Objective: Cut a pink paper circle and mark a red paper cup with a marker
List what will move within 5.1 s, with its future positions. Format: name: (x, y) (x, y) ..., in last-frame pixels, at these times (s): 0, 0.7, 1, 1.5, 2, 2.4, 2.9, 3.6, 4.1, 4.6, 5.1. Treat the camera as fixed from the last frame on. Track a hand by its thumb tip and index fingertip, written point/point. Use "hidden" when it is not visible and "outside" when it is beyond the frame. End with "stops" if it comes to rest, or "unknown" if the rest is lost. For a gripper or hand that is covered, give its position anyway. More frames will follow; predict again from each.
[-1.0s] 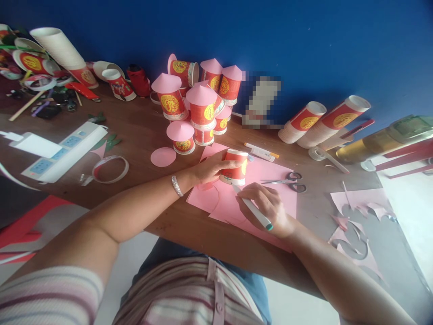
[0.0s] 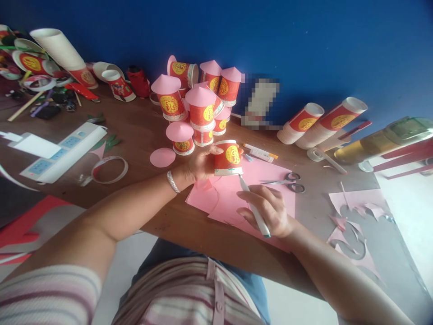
red paper cup with gold emblem: (228, 157) (236, 169) (239, 168) (241, 172) stops
white marker with green end: (255, 209) (274, 186) (291, 193) (332, 180) (338, 173) (315, 165) (315, 164) (292, 160) (282, 153) stops
white marker with orange end: (260, 151) (260, 151) (260, 151) (260, 151) (260, 151) (260, 151) (260, 151) (260, 151) (258, 149) (256, 144) (271, 136)
left hand: (223, 150)/(238, 147) (239, 177)/(247, 159) (241, 177)/(249, 160) (243, 176)/(250, 159) (253, 161)/(248, 160) (247, 158)/(245, 156) (247, 155)/(250, 157) (248, 156)/(249, 156) (243, 150)/(244, 151) (243, 145)/(244, 146) (254, 147)/(251, 144)
right hand: (240, 209)/(237, 193) (251, 176)/(250, 163) (255, 174)/(255, 157) (273, 158)/(267, 150) (275, 162)/(269, 163) (269, 164)/(264, 164) (268, 163)/(264, 162) (262, 162)/(258, 161) (273, 151)/(267, 154) (261, 149)/(262, 147) (255, 138)/(252, 142)

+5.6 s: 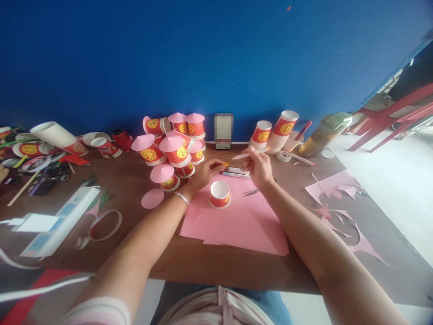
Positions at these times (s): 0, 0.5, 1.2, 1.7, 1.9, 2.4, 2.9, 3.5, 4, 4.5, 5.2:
red paper cup with gold emblem: (219, 194) (219, 194) (219, 194) (219, 194) (219, 194) (216, 180) (212, 181) (215, 182) stops
white marker with orange end: (246, 154) (242, 166) (245, 161) (246, 172) (244, 174) (251, 172) (241, 196) (235, 207) stops
small orange marker cap: (225, 164) (220, 170) (221, 171) (221, 171) (226, 173) hidden hidden hidden hidden hidden hidden
left hand: (226, 165)/(224, 167) (221, 169)/(220, 171) (214, 170)/(221, 169) (212, 159)/(222, 164) (213, 190)/(224, 173) (213, 169)/(223, 167) (214, 168)/(219, 176) (218, 170)/(220, 176) stops
right hand: (253, 143)/(243, 154) (242, 176)/(234, 169) (247, 169)/(239, 165) (238, 174)/(236, 173) (238, 176)/(233, 176) (243, 168)/(238, 166) (231, 193)/(234, 198) (226, 202)/(226, 207) (230, 197)/(229, 202) stops

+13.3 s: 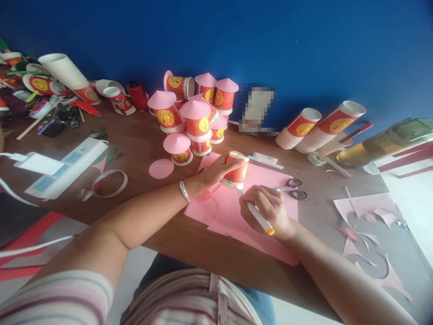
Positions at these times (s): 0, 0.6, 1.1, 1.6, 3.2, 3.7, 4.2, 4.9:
right hand: (246, 196)/(246, 207) (250, 191)/(247, 200) (248, 193)/(246, 201) (249, 193)/(247, 201) (248, 190)/(246, 197) stops

